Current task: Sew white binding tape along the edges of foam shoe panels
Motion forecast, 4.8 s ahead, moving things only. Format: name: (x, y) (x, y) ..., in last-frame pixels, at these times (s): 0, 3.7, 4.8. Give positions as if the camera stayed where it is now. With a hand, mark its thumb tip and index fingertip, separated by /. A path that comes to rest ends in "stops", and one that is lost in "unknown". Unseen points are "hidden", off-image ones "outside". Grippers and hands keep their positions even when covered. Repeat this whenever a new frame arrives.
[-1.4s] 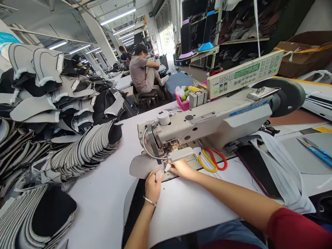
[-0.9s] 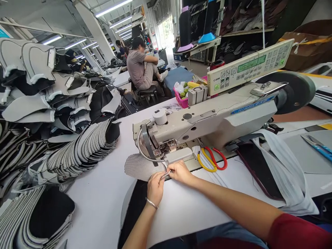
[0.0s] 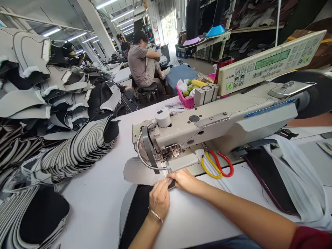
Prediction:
left hand: (165, 187)/(172, 182) outside outside
right hand: (174, 179)/(169, 181) (121, 214)/(118, 208) unknown

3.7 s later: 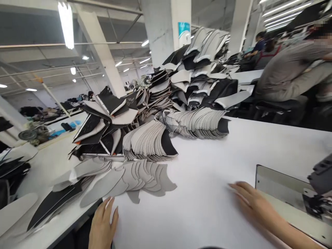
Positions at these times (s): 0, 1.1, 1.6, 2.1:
grey foam shoe panel: (101, 187) (189, 165) outside (314, 219)
left hand: (111, 211)/(110, 199) (178, 178)/(197, 163) outside (305, 230)/(320, 233)

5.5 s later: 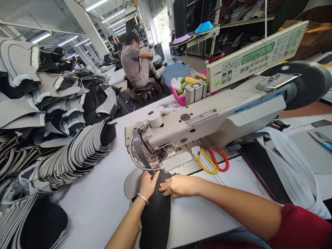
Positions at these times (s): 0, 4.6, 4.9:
grey foam shoe panel: (135, 184) (124, 181) (124, 181)
black foam shoe panel: (156, 214) (110, 226) (110, 226)
white binding tape: (206, 162) hidden (185, 204)
left hand: (157, 172)/(161, 170) (185, 211)/(192, 213) (182, 186)/(186, 187)

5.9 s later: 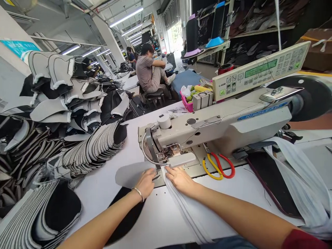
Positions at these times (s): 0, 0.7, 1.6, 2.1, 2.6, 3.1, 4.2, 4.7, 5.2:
grey foam shoe panel: (134, 175) (138, 180) (142, 177) (144, 176) (150, 172) (147, 170) stops
black foam shoe panel: (124, 214) (138, 222) (144, 214) (147, 209) (146, 213) (131, 211) stops
white binding tape: (182, 201) (179, 204) (182, 202) (183, 201) (193, 203) (170, 198) (169, 209) (182, 211) (201, 174)
red and yellow scissors: (217, 165) (217, 165) (217, 165) (217, 165) (217, 165) (217, 165) (187, 178) (208, 181) (215, 176)
left hand: (152, 181)/(157, 174) (159, 186)/(164, 176) unknown
right hand: (170, 177)/(167, 176) (171, 177)/(168, 174) (170, 171)/(168, 170) (173, 173)/(172, 172) (182, 178)/(180, 178) (180, 212)/(182, 210) (186, 187)/(178, 188) (200, 181)/(198, 181) (217, 177)/(207, 168)

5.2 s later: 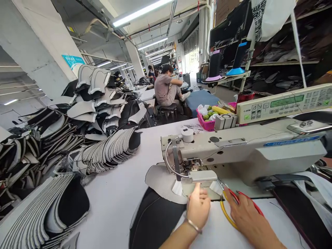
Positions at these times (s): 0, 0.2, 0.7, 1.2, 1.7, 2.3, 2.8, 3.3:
grey foam shoe panel: (163, 183) (162, 181) (162, 179) (162, 177) (162, 175) (160, 168) (177, 189) (177, 188)
black foam shoe panel: (153, 221) (150, 221) (147, 220) (142, 221) (146, 215) (151, 201) (151, 172) (150, 169)
white binding tape: (219, 197) (225, 185) stops
red and yellow scissors: (234, 203) (248, 198) stops
right hand: (238, 204)/(226, 191) (231, 197)/(222, 195) (187, 186)/(181, 185) (184, 195)/(184, 196) (188, 195)/(185, 194) (186, 189)/(181, 189) (185, 186)/(178, 181) (186, 187)/(180, 184)

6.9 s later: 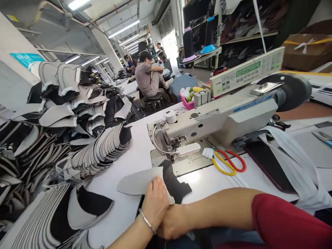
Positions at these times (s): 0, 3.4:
grey foam shoe panel: (143, 184) (156, 174)
black foam shoe panel: (172, 188) (179, 198)
left hand: (158, 190)/(161, 178) (172, 173)/(178, 167)
right hand: (162, 226)/(161, 228) (184, 187)/(179, 185)

